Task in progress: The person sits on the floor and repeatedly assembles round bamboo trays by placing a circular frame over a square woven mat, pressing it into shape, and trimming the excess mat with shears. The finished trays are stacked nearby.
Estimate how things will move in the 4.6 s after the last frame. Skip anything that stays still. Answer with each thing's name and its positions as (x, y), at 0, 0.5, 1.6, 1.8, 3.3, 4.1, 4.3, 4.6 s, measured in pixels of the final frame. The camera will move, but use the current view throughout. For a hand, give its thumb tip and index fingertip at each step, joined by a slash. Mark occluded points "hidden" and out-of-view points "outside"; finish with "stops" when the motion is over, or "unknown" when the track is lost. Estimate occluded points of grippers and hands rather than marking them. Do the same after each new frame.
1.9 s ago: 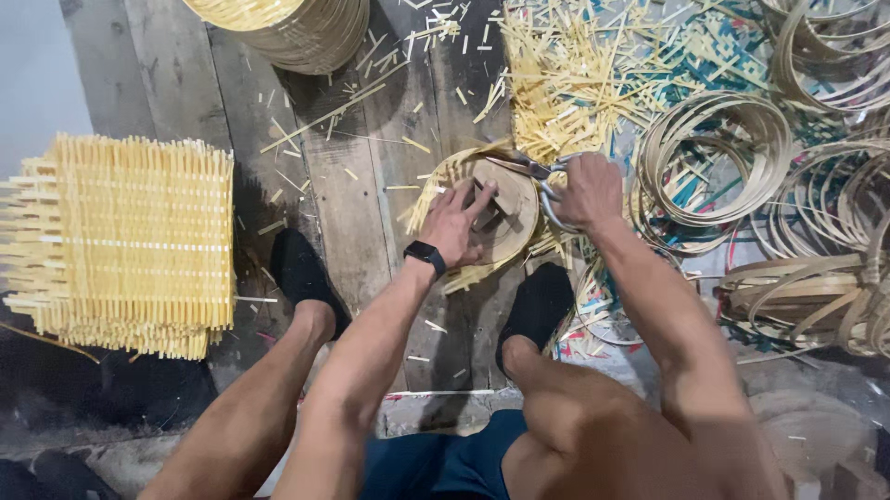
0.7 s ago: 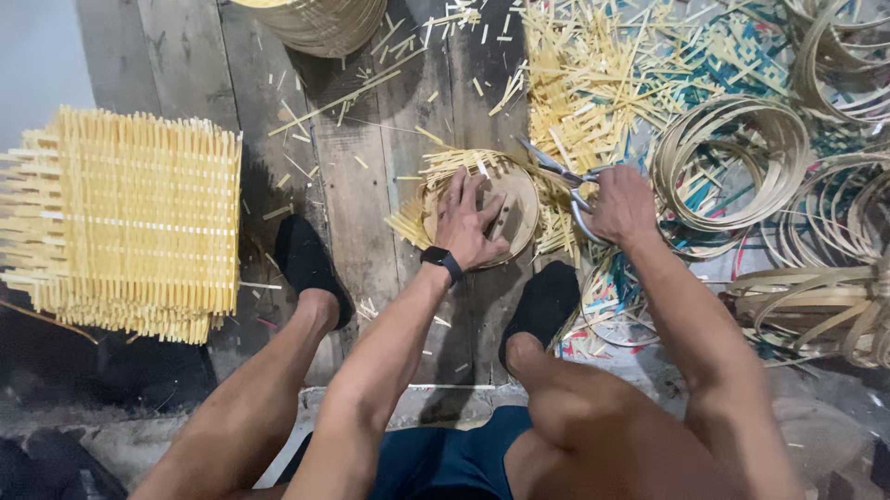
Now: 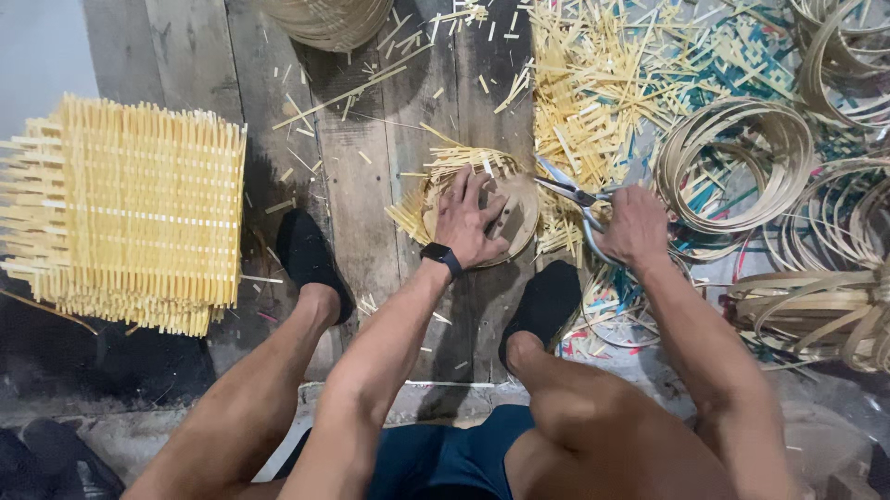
large metal shears: (584, 201) (569, 193) (560, 190) (550, 195) (604, 163) (595, 174) stops
round wooden mold with block handle: (487, 211) (482, 210) (474, 211) (477, 213) (479, 217) (484, 229) (485, 229) (475, 233)
round woven bamboo tray: (480, 207) (477, 206) (474, 209) (477, 210) (479, 219) (484, 229) (485, 229) (475, 235)
bunch of yellow bamboo offcuts: (576, 122) (576, 122) (576, 122) (576, 122) (577, 145) (571, 133) stops
left hand: (501, 250)/(504, 204) (500, 237)/(468, 176) (477, 239)/(473, 171) (471, 242)/(483, 175) (471, 179)/(468, 153) (503, 182)/(503, 176) (503, 181)/(498, 174) (433, 207)/(425, 201)
right hand: (580, 221)/(617, 199) (578, 202)/(595, 190) (581, 193)/(588, 182) (564, 190)/(582, 184) (583, 209)/(648, 182) (522, 217)/(532, 215) (523, 214)/(533, 214) (523, 238)/(537, 237)

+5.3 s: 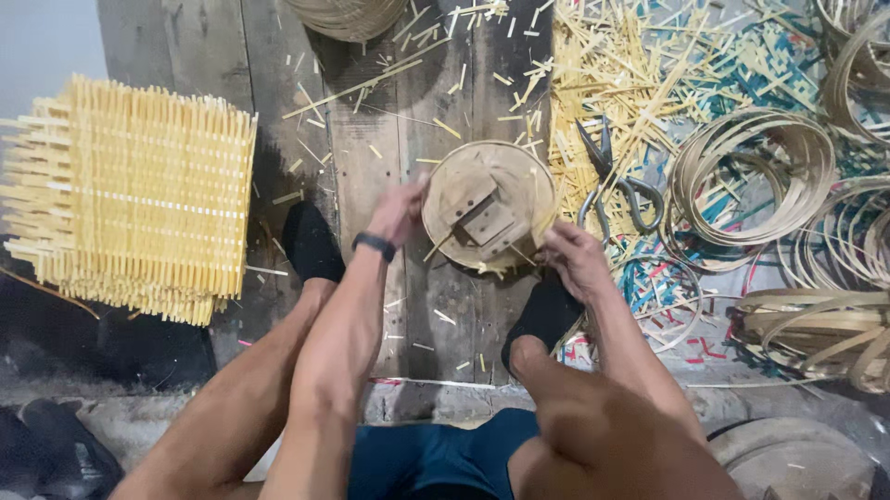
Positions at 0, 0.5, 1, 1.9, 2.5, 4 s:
round wooden mold with block handle: (487, 204) (480, 209) (475, 208) (510, 197) (500, 193) (499, 238)
round woven bamboo tray: (487, 206) (480, 211) (475, 208) (498, 175) (497, 170) (436, 191)
left hand: (424, 186)/(431, 190) (439, 224)/(444, 229) (450, 251)/(455, 257) (483, 187)/(479, 171) (471, 164)/(470, 166) (359, 152)/(376, 168)
right hand: (548, 235)/(542, 226) (530, 228)/(531, 229) (509, 243)/(510, 252) (508, 209)/(490, 198) (498, 204)/(476, 199) (519, 223)/(509, 217)

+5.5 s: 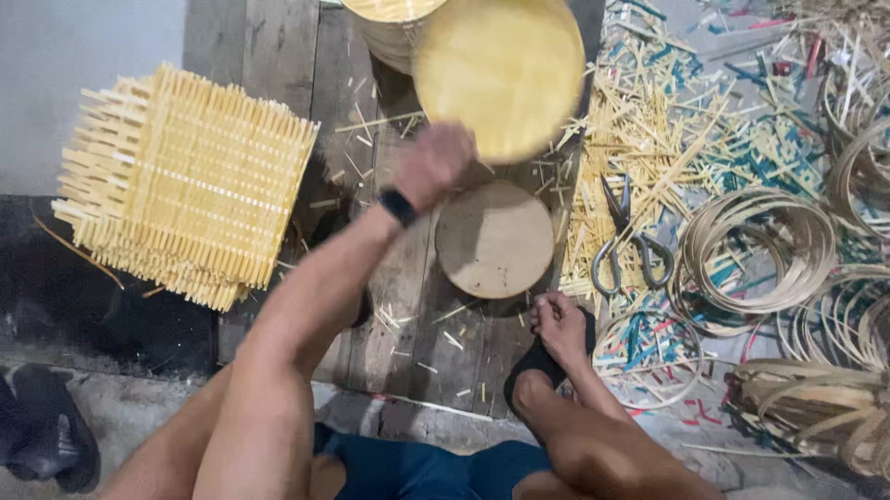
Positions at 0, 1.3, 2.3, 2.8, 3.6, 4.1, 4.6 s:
round woven bamboo tray: (498, 75) (391, 10) stops
square woven bamboo mat: (220, 178) (182, 200) (191, 193) (205, 199) (432, 175) (504, 245) (511, 246)
left hand: (455, 150)/(469, 138) (267, 196)/(250, 196) (282, 240)/(244, 203) (189, 246)/(188, 246) (332, 184)/(305, 167) (443, 242)/(430, 226) (441, 245)/(410, 223)
right hand: (541, 300)/(537, 302) (546, 292)/(543, 292) (548, 288)/(546, 289) (549, 288)/(547, 290) (606, 257)/(583, 249) (558, 262)/(568, 250) (685, 261)/(717, 258)

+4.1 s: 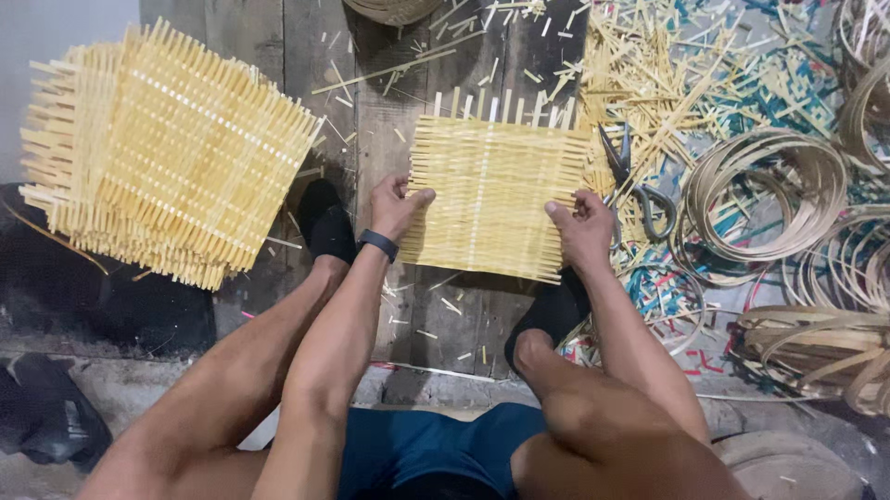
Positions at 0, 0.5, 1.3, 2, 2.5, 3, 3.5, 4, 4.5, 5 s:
square woven bamboo mat: (492, 192) (497, 192) (512, 191) stops
thin bamboo hoop: hidden hidden (805, 208) (574, 161) (546, 192) (532, 169) (552, 222) (539, 279) (516, 159) (521, 203)
left hand: (429, 194)/(416, 178) (428, 196)/(395, 174) (420, 166)/(390, 138) (460, 120)/(481, 136) (467, 127)/(458, 164) (444, 123)/(447, 157) (488, 160)/(515, 149) (491, 124)/(488, 198) (432, 138)/(447, 126) (466, 118)/(462, 148)
right hand: (550, 207)/(559, 195) (681, 200)/(714, 196) (788, 212)/(793, 208) (705, 170)/(687, 150) (653, 102)/(672, 148) (670, 101)/(649, 148) (577, 158)/(629, 126) (501, 207)/(501, 191) (622, 129)/(596, 134) (613, 132)/(613, 173)

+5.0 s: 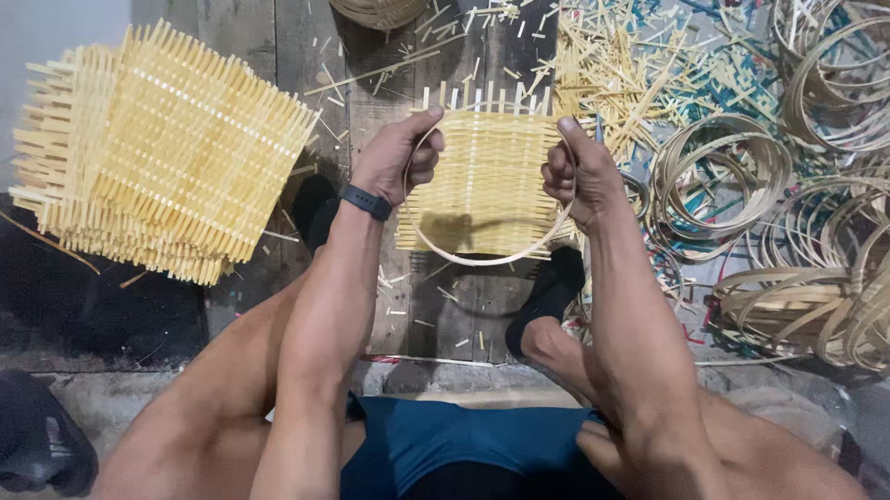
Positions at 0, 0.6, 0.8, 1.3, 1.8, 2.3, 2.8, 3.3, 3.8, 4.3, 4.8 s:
thin bamboo hoop: (489, 187) (473, 182) (473, 185) (473, 179) (473, 182) (470, 192) (478, 191) (484, 191) (479, 192) (475, 208) (466, 207)
left hand: (434, 111)/(431, 139) (414, 158)/(408, 154) (414, 178)/(410, 163) (415, 171)/(408, 164) (413, 175)/(406, 168) (410, 183)/(403, 175) (471, 131)/(468, 129) (474, 134)/(470, 133) (471, 132)/(469, 133) (473, 143)/(457, 157) (466, 142)/(451, 154)
right hand: (566, 118)/(569, 155) (533, 174)/(542, 166) (530, 181)/(539, 173) (533, 175)/(540, 169) (533, 178)/(541, 171) (523, 190)/(538, 169) (443, 255)/(442, 209) (441, 249)/(442, 208) (446, 246)/(443, 218) (501, 149)/(498, 160) (508, 148)/(505, 173)

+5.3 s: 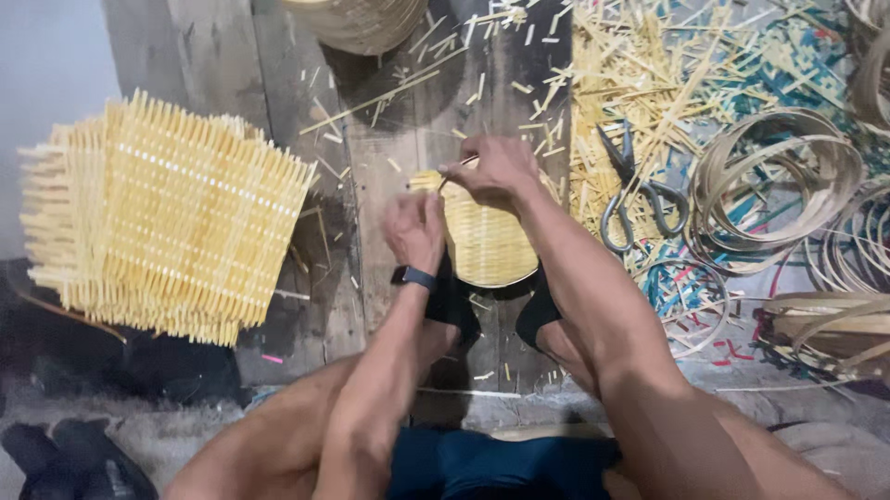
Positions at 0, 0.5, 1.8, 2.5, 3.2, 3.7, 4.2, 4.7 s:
large metal shears: (633, 185) (633, 185) (633, 185) (633, 185) (639, 172) (630, 181) (683, 207) (699, 111)
round wooden mold with block handle: hidden hidden (511, 227) (527, 192) (531, 197) (508, 188) (515, 196) (513, 194)
square woven bamboo mat: (492, 222) (490, 216) (512, 232) (525, 194) (532, 199) (507, 192) stops
thin bamboo hoop: (492, 224) (492, 215) (511, 232) (527, 195) (531, 200) (506, 193) stops
bunch of yellow bamboo offcuts: (609, 139) (609, 139) (609, 139) (609, 139) (609, 139) (625, 127) (651, 142) (645, 43)
left hand: (436, 197)/(426, 198) (434, 189)/(425, 196) (484, 280)/(489, 264) (416, 191)/(420, 177) (551, 218)/(498, 166) (553, 202)/(510, 154) (555, 214)/(520, 160) (549, 216)/(515, 165)
right hand: (443, 168)/(464, 158) (449, 160)/(471, 134) (554, 266)/(567, 213) (501, 223)/(513, 152) (626, 207)/(678, 181) (611, 226)/(627, 214) (671, 234)/(674, 233) (701, 113)/(728, 117)

